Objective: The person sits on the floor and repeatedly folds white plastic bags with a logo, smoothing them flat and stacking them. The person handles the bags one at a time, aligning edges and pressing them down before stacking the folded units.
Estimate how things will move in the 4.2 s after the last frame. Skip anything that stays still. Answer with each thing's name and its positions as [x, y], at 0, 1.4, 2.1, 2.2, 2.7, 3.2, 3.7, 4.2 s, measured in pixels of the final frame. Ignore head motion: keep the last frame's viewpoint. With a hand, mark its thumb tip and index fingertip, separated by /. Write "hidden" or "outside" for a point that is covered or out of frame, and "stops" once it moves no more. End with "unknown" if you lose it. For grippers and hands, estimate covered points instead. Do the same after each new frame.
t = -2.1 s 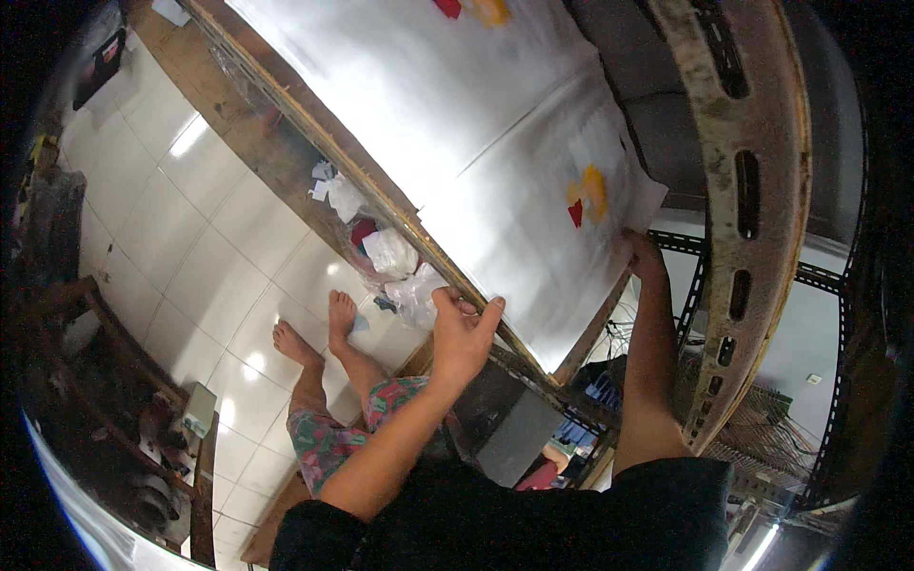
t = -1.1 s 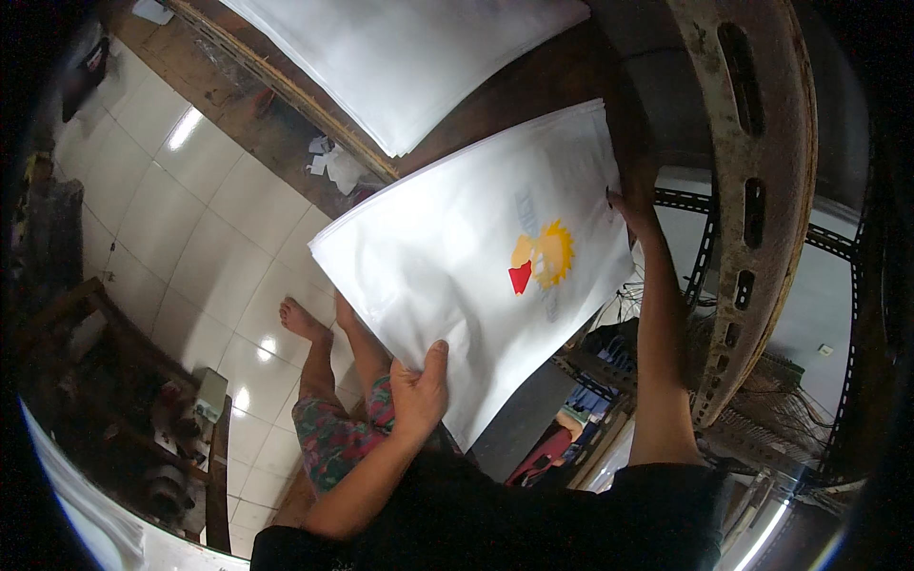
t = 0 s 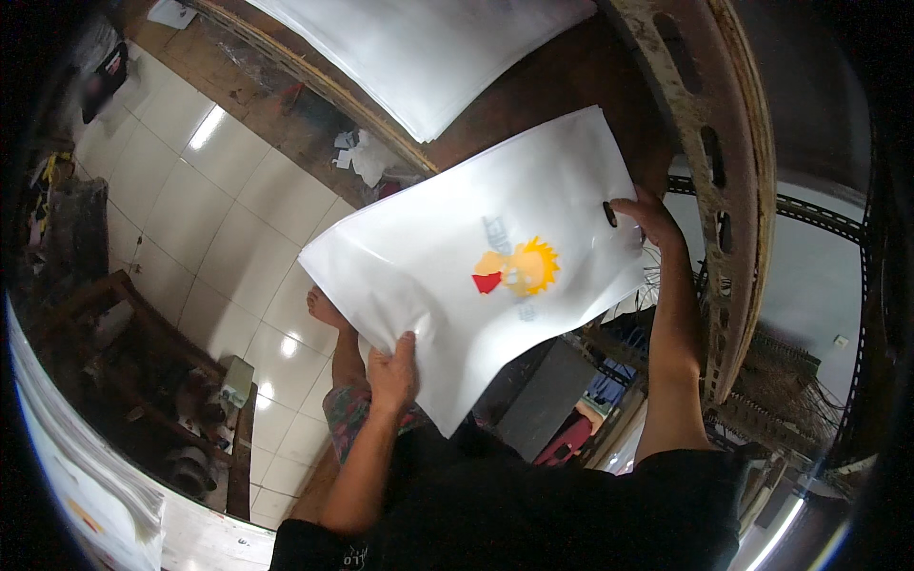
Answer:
stack of white printed plastic bags: [471, 264] [269, 322] [277, 300] [278, 299] [273, 289] [250, 283] [204, 342] [181, 386]
stack of white printed plastic bags: [428, 46] [428, 46] [486, 50] [486, 55] [478, 59] [422, 56] [310, 112] hidden
left hand: [407, 333]/[409, 326] [289, 325]/[302, 313] [285, 329]/[303, 331] [281, 326]/[301, 330] [277, 326]/[296, 330] [271, 320]/[290, 331] [242, 343]/[263, 346] [201, 363]/[232, 330]
right hand: [614, 208]/[608, 192] [358, 156]/[363, 140] outside outside outside outside [301, 90]/[301, 36] [251, 388]/[214, 346]

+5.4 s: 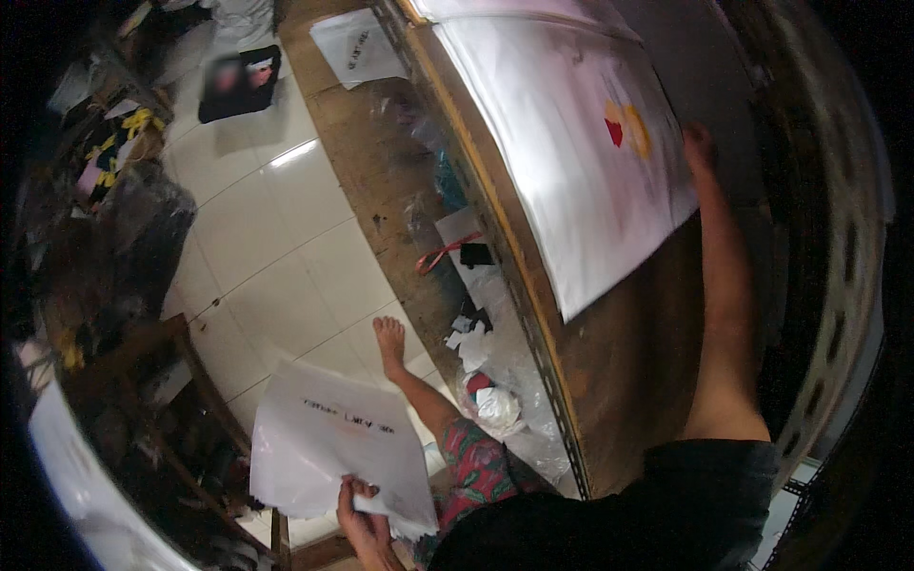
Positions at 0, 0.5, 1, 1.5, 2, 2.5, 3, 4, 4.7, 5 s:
stack of white printed plastic bags: [340, 445] [337, 384] [342, 374] [316, 399] [228, 436] [216, 451] [175, 391] [240, 236] [234, 206] [234, 202]
stack of white printed plastic bags: [574, 150] [566, 166] [559, 159] [523, 174] [453, 281] hidden hidden hidden hidden hidden
stack of white printed plastic bags: [514, 9] [514, 9] [514, 9] [514, 9] [514, 9] [514, 9] [514, 9] [514, 9] outside outside
left hand: [343, 483]/[349, 478] [335, 441]/[345, 438] [334, 432]/[340, 431] [320, 432]/[325, 438] [290, 453]/[304, 455] [239, 440]/[293, 391] [220, 343]/[241, 332] [207, 282]/[220, 283] [201, 248]/[212, 248] [202, 244]/[216, 246]
right hand: [687, 126]/[698, 121] [677, 142]/[683, 131] [673, 136]/[687, 126] [652, 191]/[649, 169] [519, 352]/[488, 288] [302, 468]/[283, 416] [261, 423]/[230, 347] [636, 10]/[643, 11] [621, 16]/[628, 20] [616, 11]/[627, 19]

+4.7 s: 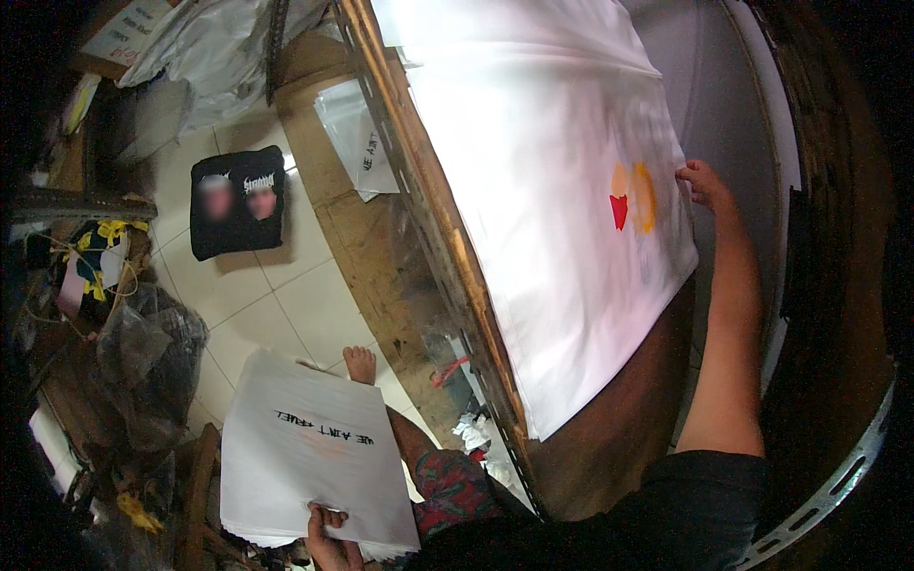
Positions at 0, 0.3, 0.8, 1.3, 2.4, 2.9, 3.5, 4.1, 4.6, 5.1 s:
stack of white printed plastic bags: [314, 454] [309, 446] [311, 444] [308, 448] [270, 501] outside [235, 541] [210, 394] [231, 371] [224, 344]
stack of white printed plastic bags: [557, 221] [555, 219] [557, 221] [559, 222] [439, 357] [259, 407] hidden hidden hidden hidden
stack of white printed plastic bags: [500, 20] [500, 20] [500, 20] [500, 20] [500, 20] [500, 20] [500, 20] [500, 20] [507, 72] [488, 77]
left hand: [312, 506]/[323, 505] [310, 500]/[322, 499] [306, 495]/[319, 498] [297, 494]/[311, 497] [291, 527]/[301, 526] outside [230, 529]/[254, 518] [204, 476]/[220, 477] [206, 438]/[224, 434] [204, 425]/[221, 424]
right hand: [675, 172]/[679, 167] [674, 171]/[679, 169] [674, 177]/[681, 172] [679, 176]/[682, 168] [601, 477]/[588, 403] outside/[263, 562] outside/[256, 553] outside [622, 24]/[628, 28] [620, 28]/[628, 38]

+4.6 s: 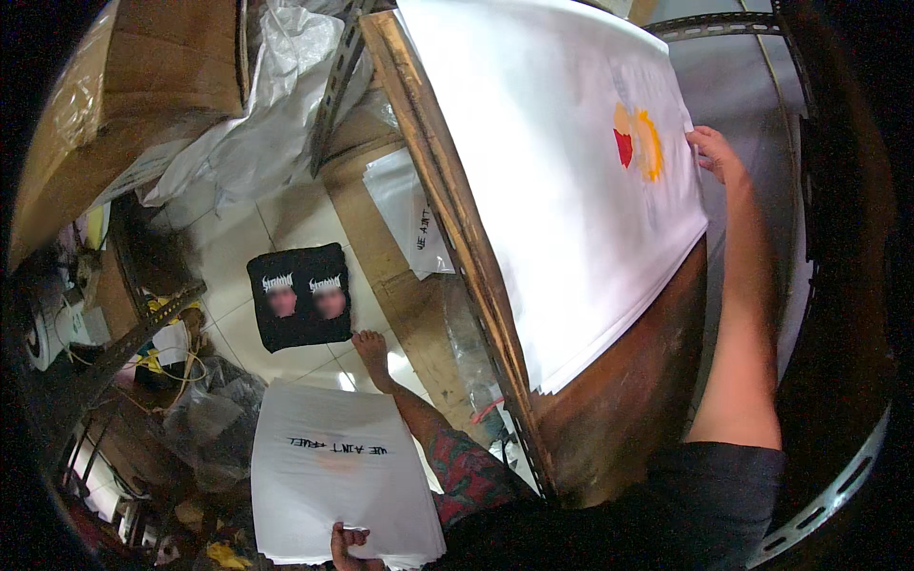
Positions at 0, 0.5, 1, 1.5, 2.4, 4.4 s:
stack of white printed plastic bags: [340, 474] [329, 454] [335, 465] [334, 484] outside outside
stack of white printed plastic bags: [564, 178] [548, 183] [549, 176] [511, 212] [399, 521] hidden
left hand: [334, 528]/[342, 519] [330, 519]/[339, 513] [330, 520]/[340, 517] [334, 531]/[342, 525] outside outside/[455, 568]
right hand: [683, 134]/[686, 129] [681, 139]/[684, 142] [692, 137]/[686, 128] [672, 190]/[662, 163] outside outside

